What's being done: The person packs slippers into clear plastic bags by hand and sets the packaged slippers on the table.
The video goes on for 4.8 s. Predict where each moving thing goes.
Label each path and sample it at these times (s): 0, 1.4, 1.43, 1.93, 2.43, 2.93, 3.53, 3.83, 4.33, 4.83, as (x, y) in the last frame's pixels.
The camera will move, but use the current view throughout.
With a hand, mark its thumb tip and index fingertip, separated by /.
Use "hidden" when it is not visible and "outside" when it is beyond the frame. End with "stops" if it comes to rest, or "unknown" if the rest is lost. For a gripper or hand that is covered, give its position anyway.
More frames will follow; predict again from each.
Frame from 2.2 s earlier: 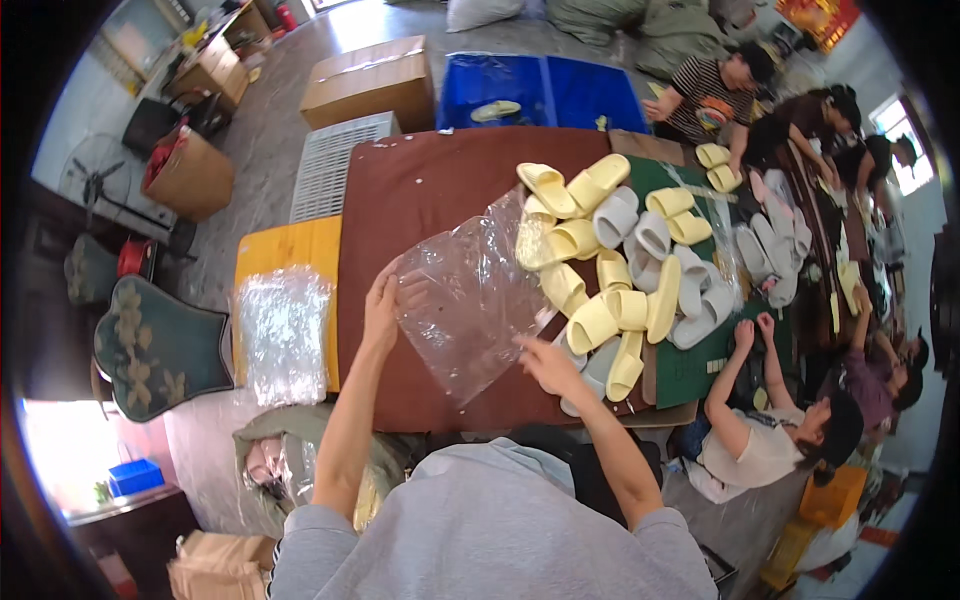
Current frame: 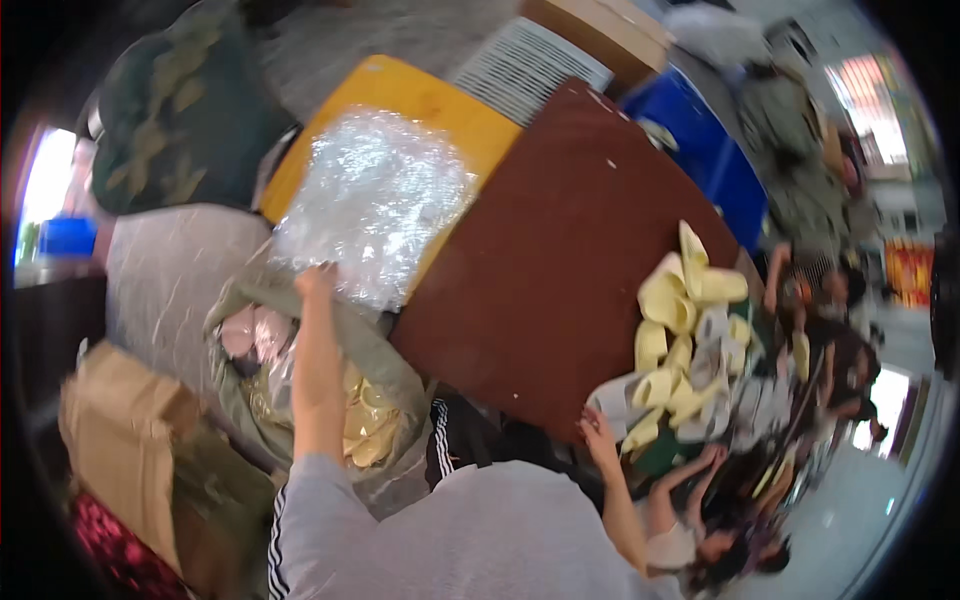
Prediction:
clear plastic bag: (367, 207) (347, 203) stops
gray slipper: (615, 396) (615, 396) (615, 396) (656, 380) (682, 356) (669, 353) stops
gray slipper: (615, 420) (613, 424) (618, 426) (648, 420) hidden hidden hidden hidden hidden hidden
yellow slipper: (657, 387) (657, 387) (657, 387) (686, 394) (703, 384) (679, 383) stops
left hand: (320, 271)/(312, 272) (448, 436)/(450, 423) (451, 436)/(453, 424) (478, 426)/(478, 416) (468, 438)/(465, 427) (461, 445)/(460, 434) (450, 463)/(445, 453) (469, 459)/(467, 446) (437, 460)/(434, 449) (373, 474)/(362, 463)
right hand: (582, 420)/(585, 405) (606, 418)/(615, 412) (609, 419)/(619, 414) (652, 404)/(662, 399) (659, 380)/(681, 366) (597, 439)/(599, 440) (631, 392)/(634, 390) (616, 417)/(616, 411) (589, 425)/(587, 416) (511, 407)/(503, 394)

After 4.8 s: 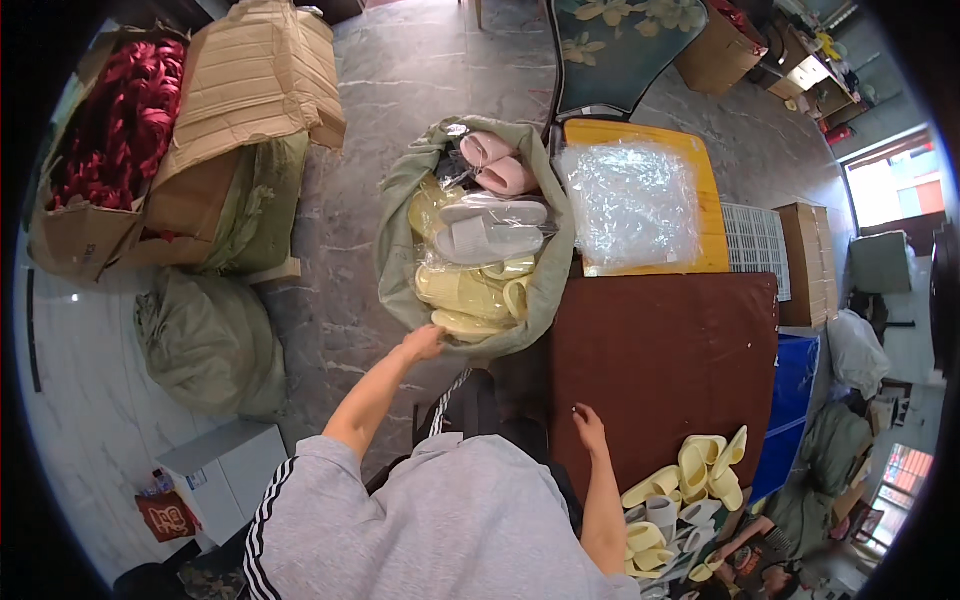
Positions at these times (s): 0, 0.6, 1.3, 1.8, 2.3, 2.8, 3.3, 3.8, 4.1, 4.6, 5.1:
clear plastic bag: (492, 229) (486, 230) (532, 307) (544, 321) (657, 401) (658, 509) (673, 520) (639, 462) (640, 442) (599, 395) (584, 386)
pair of gray slippers: (492, 229) (488, 224) (538, 309) (556, 331) (696, 470) (695, 575) outside outside stops
left hand: (439, 338)/(441, 323) (445, 243)/(445, 247) (504, 353)/(508, 347) (482, 324)/(495, 328) (616, 395)/(620, 390) (659, 513)/(665, 500) (709, 510)/(700, 503) (716, 450)/(715, 447) (721, 462)/(713, 462) (646, 355)/(648, 336) (474, 300)/(473, 296)
right hand: (576, 415)/(579, 402) (552, 426)/(555, 414) (519, 351)/(520, 345) (539, 384)/(546, 369) (632, 475)/(633, 463) (630, 557)/(630, 552) (659, 564)/(656, 558) (607, 508)/(599, 505) (686, 504)/(712, 500) (660, 457)/(661, 455) (649, 426)/(656, 422)

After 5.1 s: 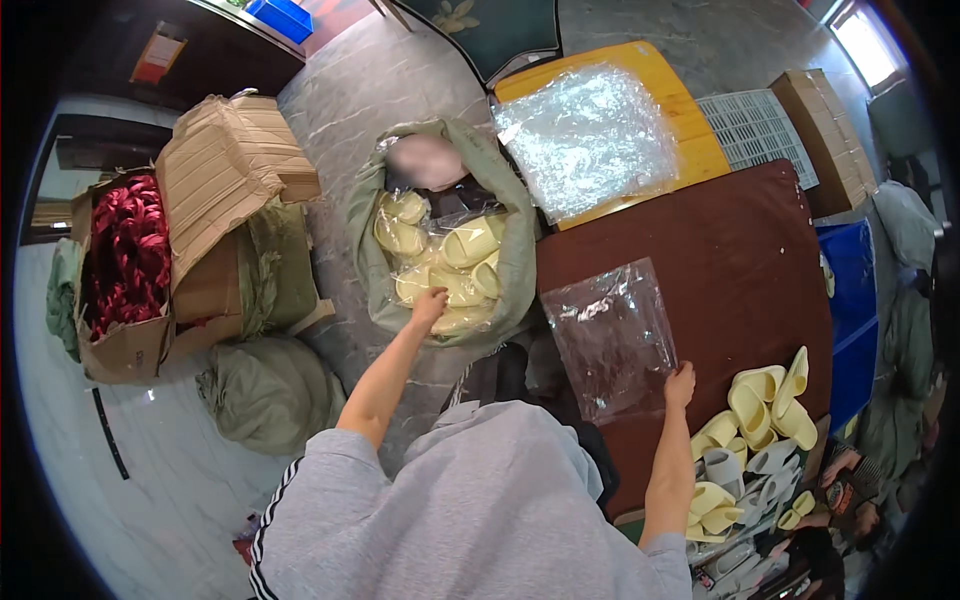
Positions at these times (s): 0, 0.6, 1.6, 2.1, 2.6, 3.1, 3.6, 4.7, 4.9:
clear plastic bag: (450, 300) (442, 293) (589, 304) (656, 391) (655, 413) (675, 418) (715, 444) (691, 346) (668, 335)
pair of yellow slippers: (450, 300) (442, 297) (561, 303) (629, 382) (637, 402) (649, 402) (696, 447) (677, 513) (674, 511)
left hand: (445, 294)/(447, 289) (465, 253)/(463, 261) (469, 252)/(498, 252) (594, 298)/(599, 304) (616, 328)/(623, 344) (639, 341)/(642, 347) (648, 366)/(662, 359) (699, 242)/(696, 248) (655, 257)/(654, 258)
right hand: (675, 370)/(684, 363) (624, 408)/(631, 395) (706, 407)/(718, 377) (677, 481)/(677, 474) (673, 502)/(681, 481) (654, 453)/(667, 436) (689, 491)/(709, 481) (685, 544)/(694, 538) (692, 529)/(698, 525)

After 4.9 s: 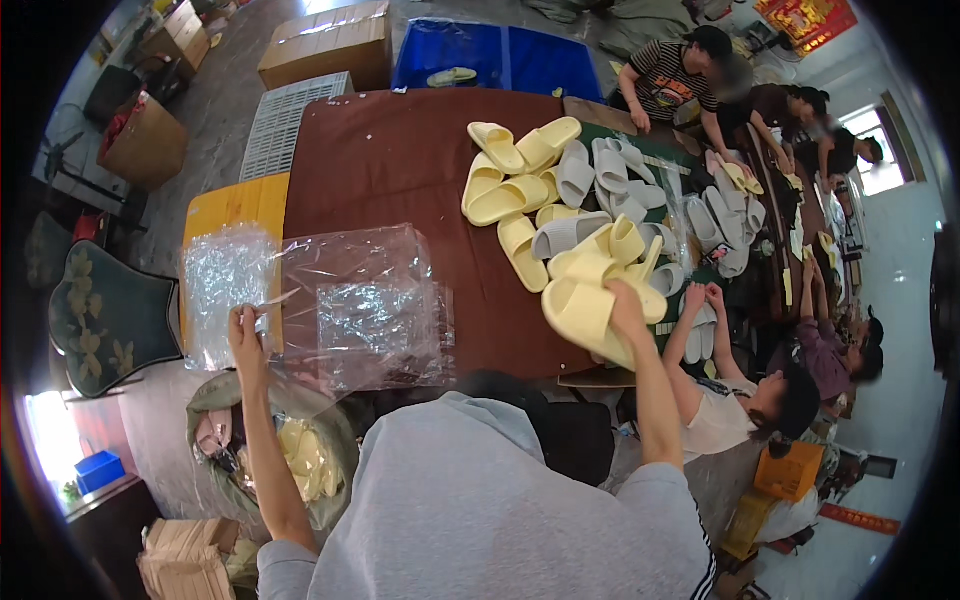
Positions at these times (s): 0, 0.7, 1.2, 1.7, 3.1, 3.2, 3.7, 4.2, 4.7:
clear plastic bag: (345, 300) (316, 307) (369, 328) (402, 328) (402, 335) (403, 331) (417, 322) stops
pair of yellow slippers: (600, 303) (623, 253) stops
clear plastic bag: hidden hidden (310, 457) (310, 457) (310, 457) (310, 457) (312, 449) (303, 453) (319, 358)
pair of yellow slippers: hidden hidden (310, 457) (310, 457) (310, 457) (310, 457) (311, 449) (303, 449) (313, 352)
left hand: (248, 312)/(253, 311) (236, 323)/(244, 319) (266, 334)/(268, 328) (331, 352)/(323, 328) (360, 380)/(353, 359) (338, 371)/(332, 359) (328, 445)/(308, 437) (271, 453)/(275, 450) (253, 390)/(259, 385)
right hand: (605, 294)/(606, 285) (414, 290)/(415, 275) (430, 297)/(428, 296) (457, 324)/(454, 320) (451, 377)/(453, 355) (454, 374)/(457, 352) (453, 363)/(454, 353) (366, 377)/(360, 370) (317, 409)/(308, 408)

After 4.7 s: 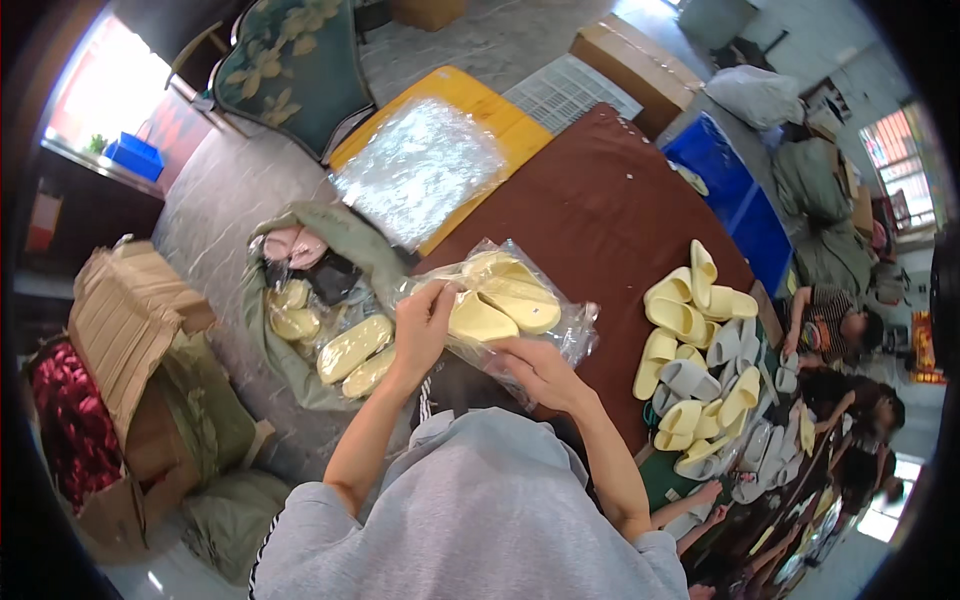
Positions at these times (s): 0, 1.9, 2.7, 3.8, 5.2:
clear plastic bag: (492, 304) (590, 288) (556, 308) (529, 327) (513, 326)
pair of yellow slippers: (499, 298) (658, 422) (725, 394) stops
clear plastic bag: (360, 354) (360, 354) (360, 354) (360, 354) (348, 335)
left hand: (453, 288)/(456, 287) (527, 221)/(525, 233) (494, 244)/(493, 246) (477, 296)/(495, 283) (345, 365)/(326, 322)
right hand: (507, 361)/(490, 350) (671, 427)/(673, 422) (597, 373)/(602, 352) (557, 394)/(580, 383) (556, 377)/(576, 368)

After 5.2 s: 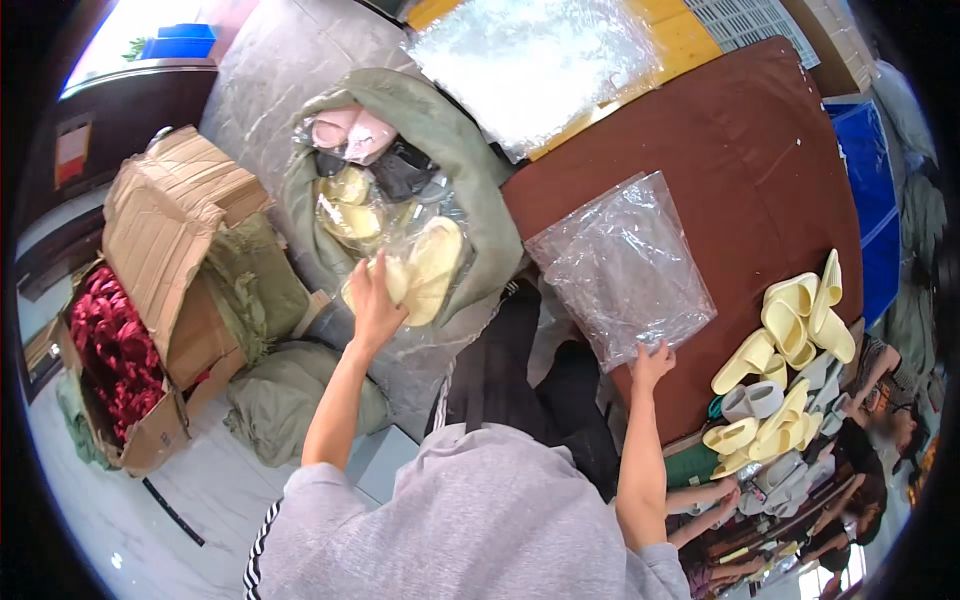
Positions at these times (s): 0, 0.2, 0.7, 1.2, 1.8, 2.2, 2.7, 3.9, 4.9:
clear plastic bag: (408, 267) (370, 243) (748, 488) (769, 450) (750, 460) (765, 447) (759, 454) (777, 401) (638, 288)
pair of yellow slippers: (411, 274) (362, 240) (681, 368) (730, 337) (718, 347) (737, 375) (717, 398) (788, 429) (788, 429)
left hand: (400, 304)/(379, 252) (356, 315)/(305, 263) (600, 357)/(670, 411) (714, 400)/(803, 426) (717, 427)/(797, 440) (723, 238)/(700, 231) (729, 261)/(725, 261) (687, 390)/(754, 320) (552, 241)/(579, 233)
right hand: (641, 344)/(665, 340) (643, 332)/(662, 320) (779, 473)/(782, 477) (716, 451)/(740, 422) (727, 450)/(756, 427) (728, 506)/(739, 504) (715, 538)/(720, 535) (750, 393)/(736, 373) (681, 348)/(664, 339)

